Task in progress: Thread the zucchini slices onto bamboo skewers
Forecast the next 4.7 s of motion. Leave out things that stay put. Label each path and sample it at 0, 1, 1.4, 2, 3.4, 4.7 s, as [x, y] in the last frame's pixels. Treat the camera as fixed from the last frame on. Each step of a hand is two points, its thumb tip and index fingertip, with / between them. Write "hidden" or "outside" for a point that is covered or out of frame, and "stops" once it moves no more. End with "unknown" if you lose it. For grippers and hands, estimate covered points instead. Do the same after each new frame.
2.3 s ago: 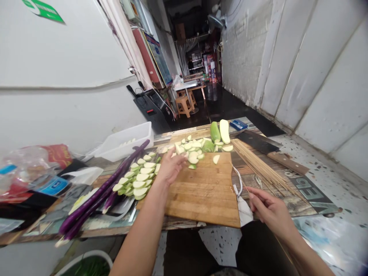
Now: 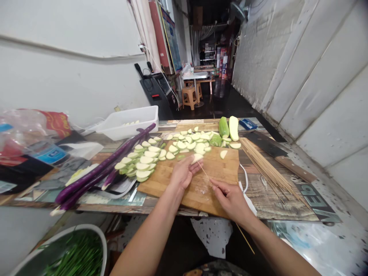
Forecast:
right hand: [214, 187]/[207, 179] [214, 186]/[209, 191] [215, 185]/[209, 190] [215, 185]/[207, 188] stops

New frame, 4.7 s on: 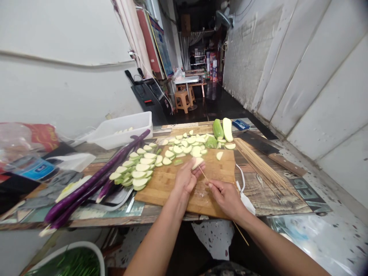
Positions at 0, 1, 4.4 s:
bamboo skewer: [223, 205] [225, 193] hidden
left hand: [195, 159]/[197, 159] [187, 155]/[198, 154] [192, 208]/[197, 201]
right hand: [210, 185]/[204, 189] [217, 177]/[213, 182] unknown

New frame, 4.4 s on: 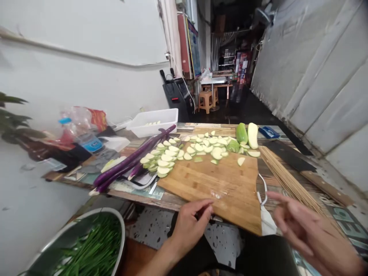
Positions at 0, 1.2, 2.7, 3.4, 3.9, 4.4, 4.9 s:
left hand: [210, 206]/[215, 200] [200, 152]/[202, 145] [219, 163]/[218, 151] [213, 157]/[216, 156] stops

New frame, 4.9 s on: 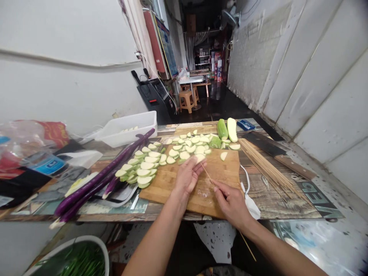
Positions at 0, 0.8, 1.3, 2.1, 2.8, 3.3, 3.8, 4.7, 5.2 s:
bamboo skewer: [228, 211] [229, 210] [228, 211] [229, 212] [229, 213] [227, 211] [225, 207] [225, 201] [221, 192]
half-moon zucchini slice: [200, 159] [202, 158] [201, 160] [203, 162] [206, 164] [206, 164] [207, 166] [208, 165] [213, 169]
left hand: [197, 157]/[198, 156] [199, 154]/[201, 152] [199, 156]/[201, 154] [201, 159]/[204, 157] [204, 160]/[205, 159] [204, 160]/[206, 160] [205, 161]/[206, 160] [204, 161]/[206, 160] [210, 165]/[212, 165]
right hand: [216, 189]/[209, 180] [217, 189]/[210, 180] [217, 189]/[210, 180] [217, 188]/[210, 179] [217, 187]/[209, 179] [216, 186]/[208, 178] [215, 183]/[207, 176] [217, 185]/[212, 191] [218, 178]/[213, 185]

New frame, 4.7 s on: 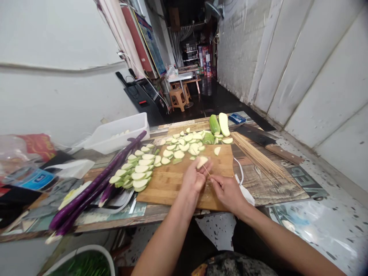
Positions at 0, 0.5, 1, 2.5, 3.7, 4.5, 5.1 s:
bamboo skewer: [220, 194] [216, 186] [214, 181] [214, 178] [210, 181] stops
half-moon zucchini slice: [202, 162] [207, 165] [207, 168] [208, 167] [202, 174] stops
left hand: [198, 158]/[200, 157] [203, 162]/[206, 161] [178, 163]/[179, 158] [181, 148]/[182, 143] [181, 151]/[177, 142] stops
right hand: [212, 180]/[208, 186] [212, 173]/[208, 181] [212, 176]/[207, 179] [212, 175]/[207, 178] [208, 182]/[203, 181] stops

